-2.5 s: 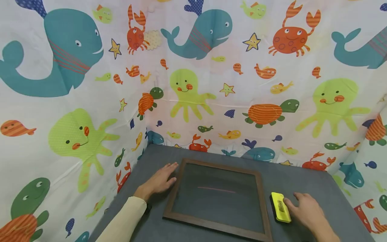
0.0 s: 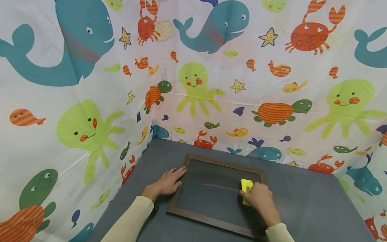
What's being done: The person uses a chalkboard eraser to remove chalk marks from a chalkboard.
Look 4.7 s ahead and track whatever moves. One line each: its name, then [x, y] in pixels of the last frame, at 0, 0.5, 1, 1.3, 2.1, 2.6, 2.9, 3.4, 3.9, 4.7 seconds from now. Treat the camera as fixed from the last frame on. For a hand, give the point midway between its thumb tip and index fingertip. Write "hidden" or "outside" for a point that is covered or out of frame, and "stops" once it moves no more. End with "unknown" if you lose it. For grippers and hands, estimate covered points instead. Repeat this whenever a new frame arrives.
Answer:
yellow chalkboard eraser: [247, 192] [246, 191] [233, 188] [220, 185] [199, 181] [202, 182] [211, 183] [231, 187] [249, 192] [253, 194]
right hand: [247, 190] [246, 190] [234, 186] [220, 182] [199, 178] [203, 179] [212, 180] [232, 185] [249, 190] [253, 192]

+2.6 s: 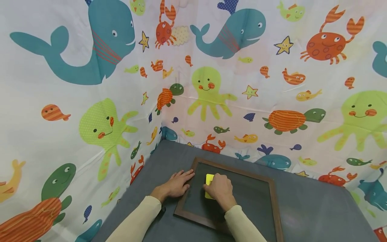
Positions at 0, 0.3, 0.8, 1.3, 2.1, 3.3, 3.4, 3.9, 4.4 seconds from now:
yellow chalkboard eraser: [210, 186] [219, 187] [239, 193] [258, 199] [262, 201] [229, 188] [226, 187] [216, 184] [208, 184]
right hand: [211, 182] [220, 184] [240, 190] [258, 197] [262, 199] [229, 185] [226, 185] [216, 184] [209, 185]

